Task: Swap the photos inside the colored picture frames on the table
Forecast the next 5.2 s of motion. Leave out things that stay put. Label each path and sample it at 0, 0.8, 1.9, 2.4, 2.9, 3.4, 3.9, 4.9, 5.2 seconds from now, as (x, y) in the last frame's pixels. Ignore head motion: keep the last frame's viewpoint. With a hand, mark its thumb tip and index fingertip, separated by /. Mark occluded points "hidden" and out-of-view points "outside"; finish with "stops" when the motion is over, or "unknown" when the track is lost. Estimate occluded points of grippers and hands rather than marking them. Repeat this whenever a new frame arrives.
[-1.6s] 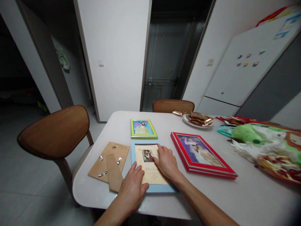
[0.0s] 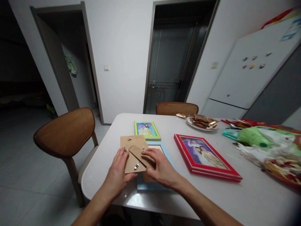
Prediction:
brown backing board of blue frame: (135, 154) (153, 161) stops
left hand: (132, 172)/(130, 152) (146, 173)/(149, 168) (150, 189)/(148, 179) (150, 189)/(148, 179) (150, 188)/(148, 176) (150, 188)/(148, 173) (150, 189)/(149, 173) (149, 190)/(148, 182) (149, 189)/(148, 181)
right hand: (151, 168)/(141, 154) (167, 176)/(158, 165) (162, 157)/(161, 158) (162, 155)/(159, 155) (162, 156)/(159, 157) (155, 152)/(152, 149) (145, 146)/(146, 147) (140, 160)/(139, 162) (143, 160)/(140, 160)

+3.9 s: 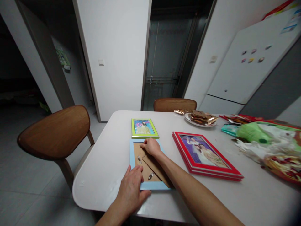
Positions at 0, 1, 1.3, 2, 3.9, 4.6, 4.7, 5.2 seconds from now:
light blue picture frame: (150, 163) (150, 163) (150, 163) (150, 163) (201, 144) (202, 147) stops
lime green picture frame: (144, 128) (144, 128) (144, 128) (144, 128) (144, 128) (145, 127) (145, 130) (147, 166)
photo of woman in pale gown: (144, 127) (144, 127) (144, 127) (144, 127) (144, 127) (144, 126) (144, 129) (146, 165)
left hand: (147, 193)/(146, 176) (146, 194)/(145, 185) (146, 194)/(145, 185) (146, 192)/(146, 176) (201, 154)/(197, 149) (146, 141)/(145, 136) (147, 145)/(145, 139) (148, 208)/(149, 185)
right hand: (142, 145)/(144, 147) (137, 161)/(136, 163) (140, 161)/(137, 162) (155, 186)/(149, 184) (235, 138)/(231, 137) (166, 157)/(162, 148) (166, 157)/(164, 146) (166, 171)/(164, 158)

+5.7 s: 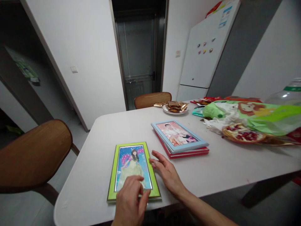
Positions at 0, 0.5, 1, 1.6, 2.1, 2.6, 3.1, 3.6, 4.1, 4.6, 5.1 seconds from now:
lime green picture frame: (133, 169) (135, 173) (134, 160) (138, 161) stops
brown backing board of green frame: hidden hidden (132, 159) (137, 161) (137, 161) (137, 161) (137, 161) (137, 161) (137, 161) (134, 160) (124, 158)
left hand: (148, 195)/(147, 190) (151, 209)/(151, 195) (121, 179)/(115, 167) (130, 189)/(132, 180) (130, 189)/(132, 181) (130, 189)/(132, 180) (130, 188)/(132, 181) (130, 188)/(131, 180) (129, 188)/(131, 179) (130, 189)/(131, 180) (119, 168)/(117, 159)
right hand: (153, 160)/(150, 151) (153, 157)/(150, 146) (139, 167)/(133, 160) (139, 177)/(135, 178) (126, 162)/(127, 162) (146, 156)/(143, 156) (147, 151)/(146, 153) (133, 147)/(134, 146) (131, 148)/(131, 146) (137, 166)/(137, 158) (130, 161)/(129, 153)

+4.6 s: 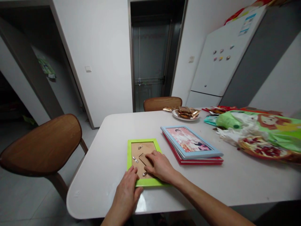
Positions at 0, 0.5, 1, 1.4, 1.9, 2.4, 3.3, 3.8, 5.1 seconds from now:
photo of woman in pale gown: hidden hidden (147, 160) (150, 160) (140, 149) (122, 163) (123, 162) (131, 154) (147, 161)
brown backing board of green frame: (146, 160) (138, 156) (107, 167) (107, 169) (103, 169) stops
left hand: (139, 187)/(141, 179) (131, 165)/(128, 157) (96, 171)/(95, 165) (113, 174)/(113, 164) (141, 167)/(145, 153) (111, 174)/(109, 165) (122, 182)/(127, 165) (124, 161)/(124, 154) (141, 185)/(144, 181)
right hand: (147, 166)/(146, 159) (141, 160)/(140, 153) (162, 160)/(161, 151) (164, 157)/(162, 144) (156, 152)/(159, 139) (162, 159)/(160, 150) (134, 158)/(133, 144) (144, 151)/(142, 149) (153, 152)/(154, 147)

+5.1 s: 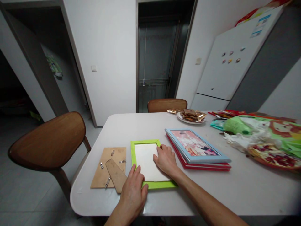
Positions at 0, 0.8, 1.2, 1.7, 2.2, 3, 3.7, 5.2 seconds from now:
brown backing board of green frame: (111, 168) (108, 171) (131, 158) (152, 160) (150, 159) (149, 161) stops
left hand: (144, 186)/(147, 183) (109, 187)/(105, 172) (136, 176)/(129, 158) (151, 175)/(150, 166) (151, 182)/(149, 174) (149, 189)/(146, 172) (149, 190)/(147, 177) (148, 190)/(146, 172)
right hand: (156, 154)/(158, 149) (117, 182)/(114, 165) (147, 169)/(139, 156) (165, 173)/(158, 163) (161, 171)/(156, 165) (160, 157)/(158, 158) (153, 182)/(150, 180) (141, 146)/(141, 147)

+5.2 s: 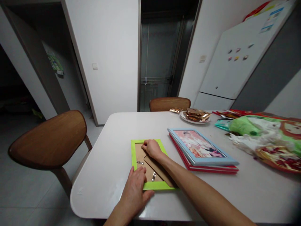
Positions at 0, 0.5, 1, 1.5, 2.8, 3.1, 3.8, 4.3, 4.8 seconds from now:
light blue picture frame: (199, 145) (199, 145) (199, 145) (199, 145) (148, 146) (146, 148) stops
lime green picture frame: (152, 163) (153, 163) (159, 151) (198, 135) (144, 131) stops
photo of woman in pale gown: hidden hidden hidden (207, 134) (145, 129) (142, 130) stops
brown backing board of green frame: (151, 163) (152, 163) (156, 151) hidden hidden hidden hidden hidden hidden
red picture frame: (213, 168) (213, 168) (213, 168) (213, 168) (148, 148) (146, 150) stops
red picture frame: (214, 172) (214, 172) (214, 172) (214, 172) (153, 149) (146, 159) stops
left hand: (150, 192)/(149, 173) (150, 193)/(148, 174) (161, 177)/(153, 169) (193, 153)/(186, 145) (135, 138)/(132, 136) (129, 138)/(124, 136) (150, 130)/(144, 120) (134, 126)/(144, 147) (133, 146)/(139, 152)
right hand: (143, 146)/(143, 147) (147, 139)/(147, 139) (155, 157)/(150, 156) (207, 133)/(203, 124) (156, 137)/(151, 134) (157, 133)/(159, 127) (153, 129)/(150, 120) (155, 124)/(153, 144) (138, 142)/(137, 136)

